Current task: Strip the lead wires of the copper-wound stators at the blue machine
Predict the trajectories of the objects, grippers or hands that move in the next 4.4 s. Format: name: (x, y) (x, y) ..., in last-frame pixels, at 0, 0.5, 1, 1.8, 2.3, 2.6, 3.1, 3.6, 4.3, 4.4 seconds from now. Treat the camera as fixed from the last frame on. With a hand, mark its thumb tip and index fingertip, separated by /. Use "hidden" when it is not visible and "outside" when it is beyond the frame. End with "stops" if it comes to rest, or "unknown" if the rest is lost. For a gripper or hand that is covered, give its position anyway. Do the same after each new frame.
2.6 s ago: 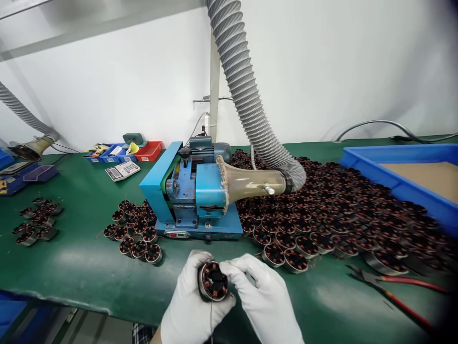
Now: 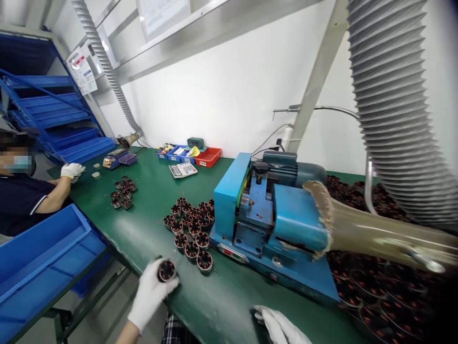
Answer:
copper-wound stator: (169, 222) (155, 221) (181, 279) (253, 329) (250, 326) (252, 329) stops
left hand: (173, 278)/(169, 261) (158, 227)/(161, 214) (180, 292)/(185, 284) (246, 343)/(251, 308) outside/(240, 292) outside/(246, 303) outside/(253, 313) outside/(252, 314) outside/(241, 295) outside/(242, 295)

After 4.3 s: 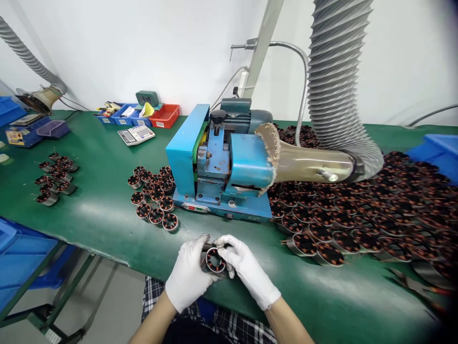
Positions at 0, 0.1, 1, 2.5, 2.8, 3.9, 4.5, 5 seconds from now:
copper-wound stator: (215, 260) (214, 260) (215, 260) (247, 289) (258, 281) (244, 205) (246, 254) (263, 279)
left hand: (216, 272)/(207, 237) (216, 273)/(207, 237) (217, 274)/(215, 248) (264, 329)/(241, 259) (256, 295)/(258, 257) (253, 209)/(245, 193) (269, 280)/(252, 234) (267, 294)/(253, 244)
right hand: (218, 249)/(218, 248) (217, 250)/(218, 248) (234, 266)/(218, 251) (284, 251)/(283, 248) (270, 256)/(267, 244) (254, 197)/(245, 193) (286, 256)/(277, 242) (382, 264)/(357, 269)

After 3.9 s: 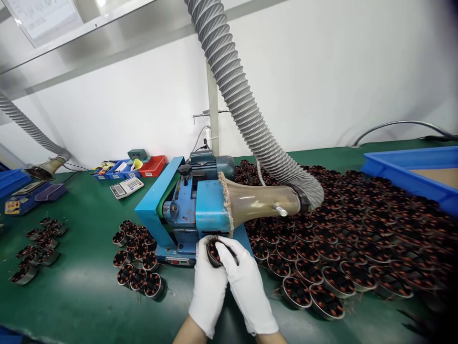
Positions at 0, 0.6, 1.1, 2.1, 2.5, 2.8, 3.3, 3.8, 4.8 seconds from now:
copper-wound stator: (215, 251) (215, 322) outside (211, 268) (214, 254) (213, 293) (211, 314) (214, 256) (147, 334)
left hand: (226, 254)/(217, 238) outside/(222, 286) outside/(222, 300) (221, 269)/(214, 249) (222, 257)/(216, 240) (224, 296)/(217, 264) (230, 318)/(207, 277) (226, 259)/(214, 243) (160, 331)/(176, 307)
right hand: (219, 242)/(213, 239) (243, 311)/(235, 294) (289, 304)/(283, 314) (213, 253)/(208, 254) (217, 243)/(209, 243) (218, 273)/(209, 270) (254, 268)/(251, 259) (218, 249)/(214, 242) (205, 305)/(202, 301)

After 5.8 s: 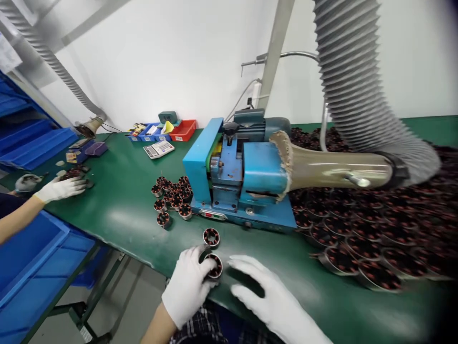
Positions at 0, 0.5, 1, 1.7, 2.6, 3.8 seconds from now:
copper-wound stator: (213, 267) (231, 282) (258, 298) (266, 254) (263, 244) (278, 272)
left hand: (209, 280)/(219, 268) (237, 312)/(230, 255) (273, 320)/(262, 279) (272, 265)/(262, 236) (269, 252)/(258, 222) (283, 280)/(274, 248)
right hand: (238, 285)/(230, 266) (239, 299)/(235, 295) (326, 267)/(311, 267) (292, 238)/(285, 229) (270, 238)/(263, 227) (300, 246)/(291, 240)

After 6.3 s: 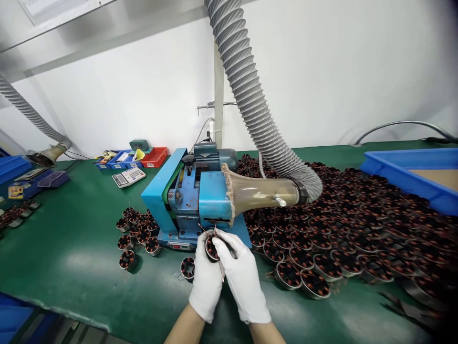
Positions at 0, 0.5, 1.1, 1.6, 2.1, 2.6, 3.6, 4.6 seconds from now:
copper-wound stator: (214, 247) (218, 237) (166, 283) (104, 294) (46, 227) stops
copper-wound stator: (128, 261) (128, 261) (128, 261) (128, 261) (128, 270) (204, 305) outside (217, 241)
left hand: (223, 248)/(214, 234) (228, 240)/(220, 226) (151, 273)/(179, 282) (106, 292)/(96, 279) (138, 274)/(138, 270) (171, 309)/(166, 283) outside/(231, 310) (226, 251)/(216, 231)
right hand: (215, 240)/(211, 234) (222, 230)/(215, 227) (212, 278)/(203, 278) (206, 284)/(201, 285) (204, 287)/(199, 285) (205, 319)/(205, 311) (266, 300)/(256, 290) (224, 236)/(215, 234)

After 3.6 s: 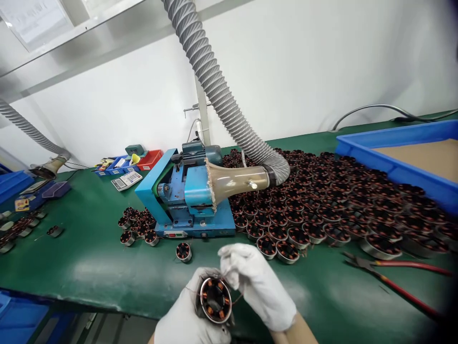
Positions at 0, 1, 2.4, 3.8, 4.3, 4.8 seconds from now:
copper-wound stator: (215, 299) (203, 222) (194, 250) (199, 232) (200, 220) (200, 248)
left hand: (223, 304)/(215, 273) (213, 232)/(205, 216) (211, 264)/(202, 240) (211, 236)/(204, 222) (210, 221)/(205, 210) (211, 263)/(205, 232)
right hand: (229, 251)/(226, 249) (209, 218)/(202, 218) (201, 223)/(202, 221) (203, 223)/(203, 218) (205, 214)/(201, 212) (214, 233)/(212, 226)

